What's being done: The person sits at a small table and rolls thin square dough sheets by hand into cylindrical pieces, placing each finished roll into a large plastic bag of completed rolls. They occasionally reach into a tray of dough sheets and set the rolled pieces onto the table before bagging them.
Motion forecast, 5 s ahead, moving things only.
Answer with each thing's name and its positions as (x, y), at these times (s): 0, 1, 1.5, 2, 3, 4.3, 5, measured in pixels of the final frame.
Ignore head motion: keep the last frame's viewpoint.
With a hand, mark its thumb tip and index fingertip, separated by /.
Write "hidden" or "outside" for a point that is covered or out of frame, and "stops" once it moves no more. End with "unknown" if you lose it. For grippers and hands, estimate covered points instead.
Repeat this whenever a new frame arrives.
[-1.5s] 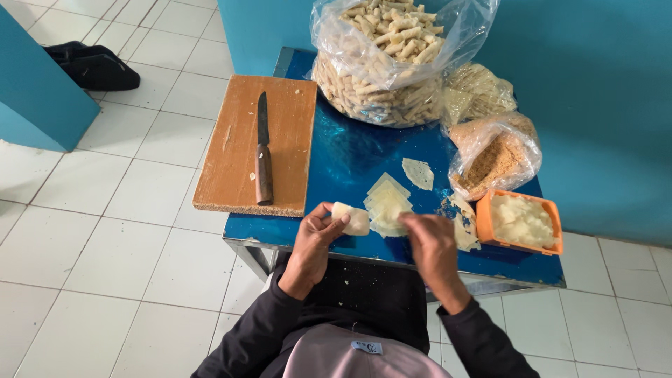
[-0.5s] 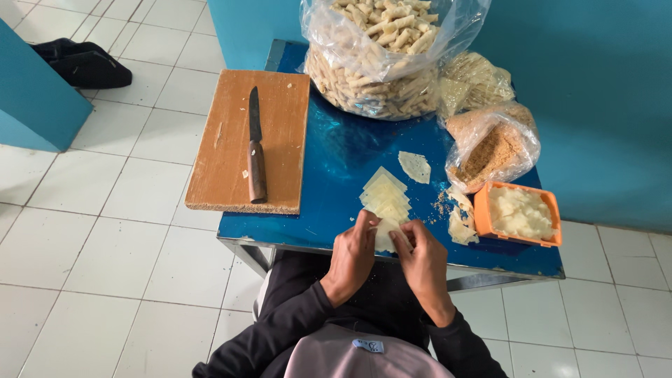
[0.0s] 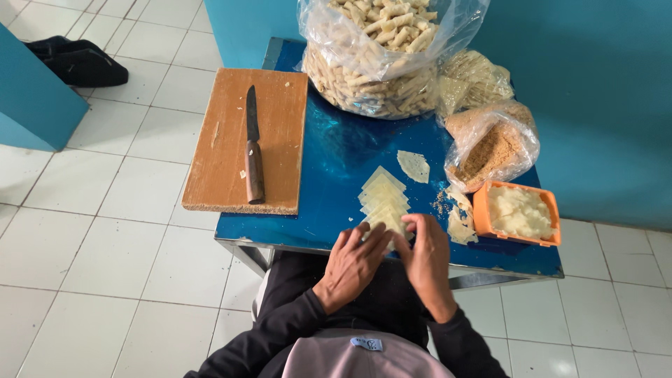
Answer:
left hand: (382, 251)/(388, 231) (376, 239)/(372, 232) (376, 241)/(372, 216) (383, 270)/(387, 240) (380, 269)/(386, 240) (381, 269)/(385, 240) (382, 259)/(379, 228)
right hand: (397, 228)/(407, 217) (398, 232)/(393, 229) (397, 237)/(403, 231) (489, 186)/(477, 172) (496, 256)/(509, 223) (479, 241)/(494, 224) (419, 235)/(389, 215)

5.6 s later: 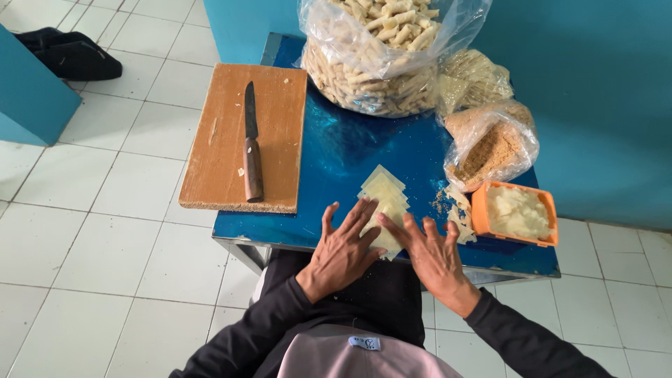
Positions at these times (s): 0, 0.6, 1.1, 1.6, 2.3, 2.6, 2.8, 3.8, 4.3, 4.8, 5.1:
left hand: (382, 252)/(378, 230) (387, 259)/(372, 235) (387, 257)/(377, 229) (388, 258)/(382, 226) (390, 260)/(382, 229) (390, 258)/(382, 226) (391, 257)/(383, 225) (381, 255)/(374, 227) (376, 252)/(369, 229) (377, 257)/(369, 231) (374, 239)/(372, 228)
right hand: (416, 236)/(381, 218) (423, 221)/(386, 194) (421, 212)/(390, 187) (429, 205)/(383, 194) (421, 179)/(375, 170) (424, 178)/(385, 157) (417, 176)/(373, 166) (513, 257)/(499, 210) (498, 287)/(495, 239) (503, 277)/(490, 246) (476, 164)/(468, 165)

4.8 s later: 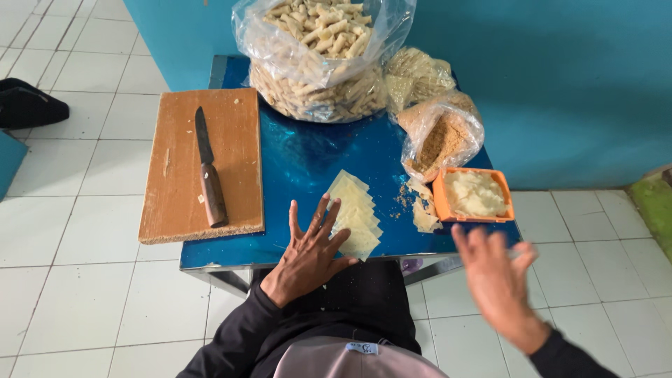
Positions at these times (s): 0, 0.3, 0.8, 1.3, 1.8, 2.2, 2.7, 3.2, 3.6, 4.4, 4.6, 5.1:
left hand: (357, 260)/(346, 235) (352, 243)/(348, 232) (346, 240)/(342, 226) (346, 247)/(332, 235) (345, 244)/(333, 236) (343, 245)/(336, 237) (344, 246)/(340, 241) (344, 242)/(342, 237) (346, 244)/(345, 238) (356, 259)/(357, 242) (350, 242)/(354, 237) (353, 258)/(353, 243)
right hand: (479, 258)/(462, 230) (437, 155)/(429, 156) (413, 160)/(415, 164) (416, 169)/(416, 171) (386, 249)/(355, 236) (403, 254)/(373, 245) (381, 278)/(374, 246) (379, 242)/(385, 236) (374, 243)/(382, 238) (375, 242)/(376, 238) (373, 240)/(373, 236) (366, 246)/(363, 236)

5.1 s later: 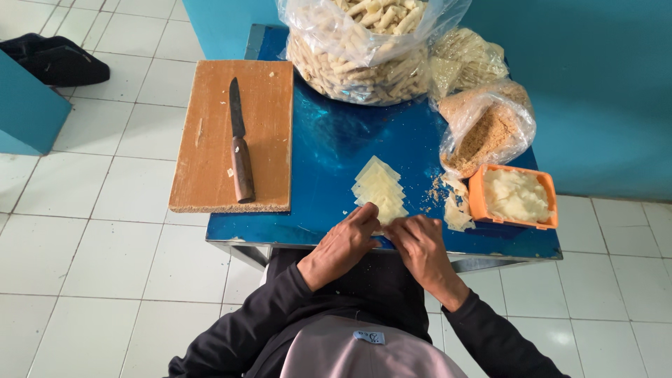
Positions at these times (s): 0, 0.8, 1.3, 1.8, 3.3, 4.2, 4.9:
left hand: (374, 246)/(375, 231) (376, 225)/(375, 223) (378, 227)/(382, 217) (377, 219)/(379, 212) (373, 220)/(370, 201) (366, 219)/(363, 216) (367, 219)/(363, 219)
right hand: (388, 235)/(386, 225) (386, 227)/(384, 220) (387, 225)/(386, 216) (405, 228)/(388, 215) (490, 129)/(484, 138) (408, 194)/(409, 191) (433, 240)/(402, 220)

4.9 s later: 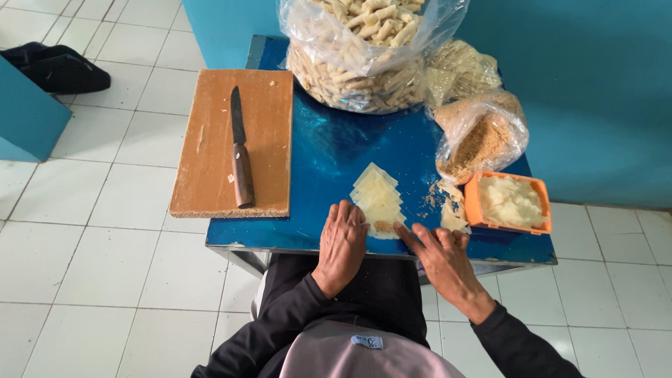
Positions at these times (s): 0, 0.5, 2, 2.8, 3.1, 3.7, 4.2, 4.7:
thin square dough sheet: (384, 225) (385, 225) (385, 220) (384, 221) (383, 221) (382, 217) (380, 207) (393, 189)
left hand: (365, 226)/(361, 225) (363, 230)/(364, 224) (375, 221)/(378, 219) (376, 218)/(375, 218) (376, 214)/(377, 212) (375, 220)/(378, 214) (370, 226)/(371, 207) (365, 235)/(375, 219)
right hand: (430, 247)/(400, 227) (404, 230)/(410, 229) (393, 218)/(394, 215) (390, 219)/(389, 215) (386, 222)/(388, 217) (388, 221)/(387, 211) (404, 215)/(384, 191) (393, 195)/(395, 167)

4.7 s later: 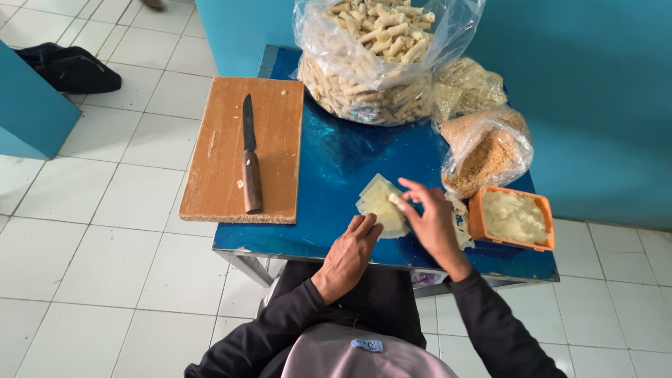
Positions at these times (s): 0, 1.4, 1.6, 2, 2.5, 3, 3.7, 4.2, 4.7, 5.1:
left hand: (368, 245)/(379, 229) (370, 235)/(365, 226) (371, 235)/(363, 225) (368, 234)/(362, 228) (377, 227)/(372, 226) (371, 239)/(373, 222) (377, 237)/(381, 220) (382, 244)/(385, 223) (374, 228)/(381, 222) (366, 225)/(379, 218)
right hand: (396, 206)/(399, 177) (463, 187)/(477, 190) (457, 179)/(463, 183) (456, 166)/(455, 177) (389, 225)/(382, 218) (424, 250)/(395, 221) (401, 230)/(407, 229) (400, 233)/(396, 223) (394, 218)/(394, 216) (390, 225)/(387, 220)

